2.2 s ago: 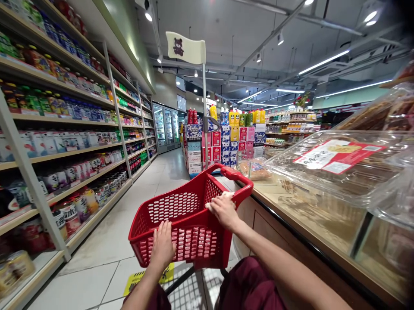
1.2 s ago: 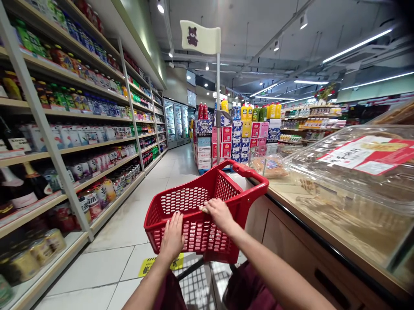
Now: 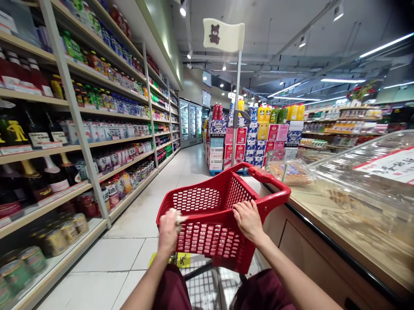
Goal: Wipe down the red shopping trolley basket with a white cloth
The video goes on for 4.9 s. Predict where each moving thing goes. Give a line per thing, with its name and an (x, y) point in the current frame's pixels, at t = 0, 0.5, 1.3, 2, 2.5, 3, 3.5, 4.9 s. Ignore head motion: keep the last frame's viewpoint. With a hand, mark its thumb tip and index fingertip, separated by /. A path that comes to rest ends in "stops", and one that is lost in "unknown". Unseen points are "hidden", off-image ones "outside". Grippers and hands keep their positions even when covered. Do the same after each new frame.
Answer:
white cloth: (179, 220) (193, 212) (199, 213) (198, 213) (205, 213) (200, 213) (194, 218) (182, 220)
left hand: (179, 221)/(184, 211) (187, 223)/(194, 213) (190, 222)/(198, 213) (191, 220)/(197, 211) (197, 220)/(203, 212) (197, 219)/(203, 212) (190, 219)/(197, 212) (181, 219)/(187, 212)

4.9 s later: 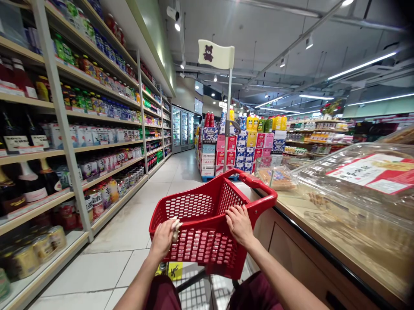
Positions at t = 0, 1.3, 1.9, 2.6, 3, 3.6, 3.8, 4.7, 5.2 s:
white cloth: (176, 228) (220, 212) (215, 221) (221, 217) (256, 204) (235, 204) (257, 204) (253, 195) (242, 209)
left hand: (176, 227)/(181, 220) (181, 237)/(177, 224) (182, 235)/(176, 223) (183, 234)/(177, 222) (191, 232)/(185, 219) (199, 238)/(197, 218) (198, 239)/(197, 218) (200, 237)/(197, 218) (200, 236)/(197, 217)
right hand: (228, 215)/(225, 212) (225, 218)/(218, 214) (215, 215)/(214, 216) (228, 215)/(222, 211) (253, 202)/(248, 198) (242, 210)/(234, 203) (256, 203)/(250, 197) (252, 205)/(246, 197) (250, 205)/(245, 199)

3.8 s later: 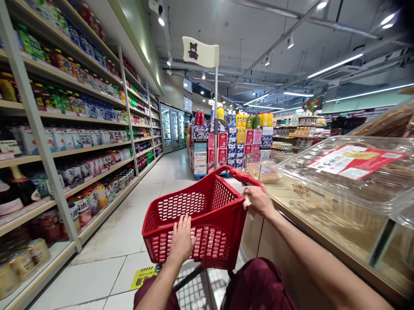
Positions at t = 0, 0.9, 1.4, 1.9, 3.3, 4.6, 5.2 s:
white cloth: (246, 198) (243, 190) (233, 204) (242, 198) (217, 211) hidden (218, 207)
left hand: (192, 237)/(191, 217) (194, 235)/(190, 217) (194, 234)/(191, 216) (193, 235)/(190, 217) (174, 240)/(170, 223) (176, 236)/(171, 222) (173, 239)/(170, 223)
right hand: (246, 197)/(240, 192) (242, 199)/(236, 192) (241, 200)/(236, 194) (241, 198)/(237, 193) (213, 203)/(212, 201) unknown

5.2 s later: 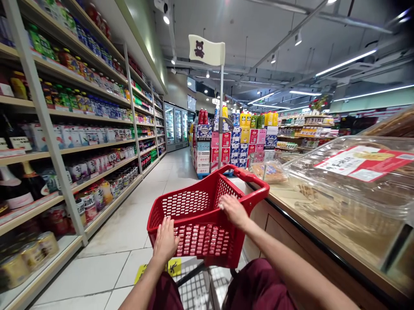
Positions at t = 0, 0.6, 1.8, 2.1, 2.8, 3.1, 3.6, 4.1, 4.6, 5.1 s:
white cloth: (221, 206) (211, 210) (214, 215) (246, 202) (260, 192) (242, 213) (219, 203) (197, 231) (158, 238) (174, 222)
left hand: (176, 236)/(172, 220) (161, 241)/(156, 225) (168, 240)/(170, 220) (175, 238)/(175, 219) (193, 236)/(196, 216) (191, 236)/(195, 216) (182, 239)/(185, 218) (165, 247)/(166, 225) (147, 257)/(146, 235) (154, 249)/(155, 227)
right hand: (228, 205)/(223, 201) (211, 209)/(209, 205) (219, 214)/(214, 211) (248, 213)/(242, 208) (257, 208)/(252, 203) (244, 218)/(237, 214) (222, 218)/(215, 215) (195, 234)/(190, 233) (158, 247)/(156, 244) (171, 232)/(170, 229)

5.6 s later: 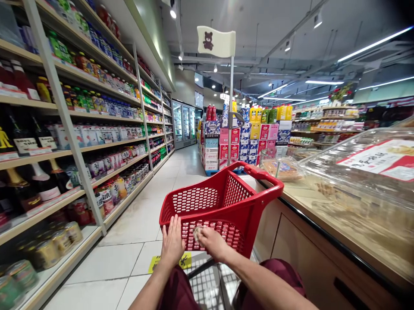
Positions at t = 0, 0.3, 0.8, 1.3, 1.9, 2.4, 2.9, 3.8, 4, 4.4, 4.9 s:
white cloth: (198, 233) (207, 227) (225, 208) (234, 211) (268, 183) (252, 188) (233, 197) (232, 198) (264, 186) (260, 185) (241, 191)
left hand: (178, 238)/(180, 217) (188, 235)/(191, 214) (201, 234)/(204, 212) (208, 232)/(212, 211) (209, 229)/(211, 209) (209, 229)/(208, 208) (208, 230)/(208, 209) (207, 231)/(209, 209) (208, 231)/(209, 208) (208, 230)/(210, 208) (208, 227)/(209, 206)
right hand: (198, 231)/(195, 231) (209, 223)/(205, 223) (228, 221)/(223, 218) (235, 210)/(230, 208) (261, 190)/(257, 189) (253, 193)/(248, 189) (243, 198)/(236, 193) (240, 201)/(232, 197) (260, 194)/(252, 186) (259, 193)/(251, 185) (254, 194)/(245, 187)

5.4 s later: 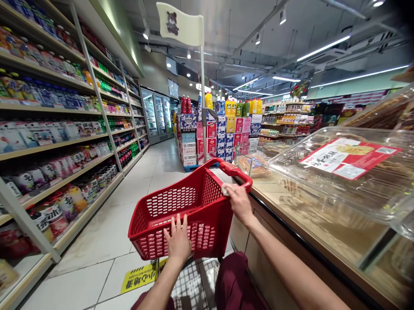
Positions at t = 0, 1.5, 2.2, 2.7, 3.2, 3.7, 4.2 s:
white cloth: (226, 189) (204, 203) (192, 213) (159, 226) (157, 229) (162, 223) (142, 227)
left hand: (184, 241)/(185, 216) (182, 238)/(179, 218) (186, 218)/(191, 210) (160, 229)/(165, 217) (153, 232)/(158, 219) (159, 227)/(162, 218) (149, 232)/(151, 218)
right hand: (229, 198)/(221, 189) (209, 208)/(201, 201) (209, 205)/(207, 196) (204, 210)/(201, 206) stops

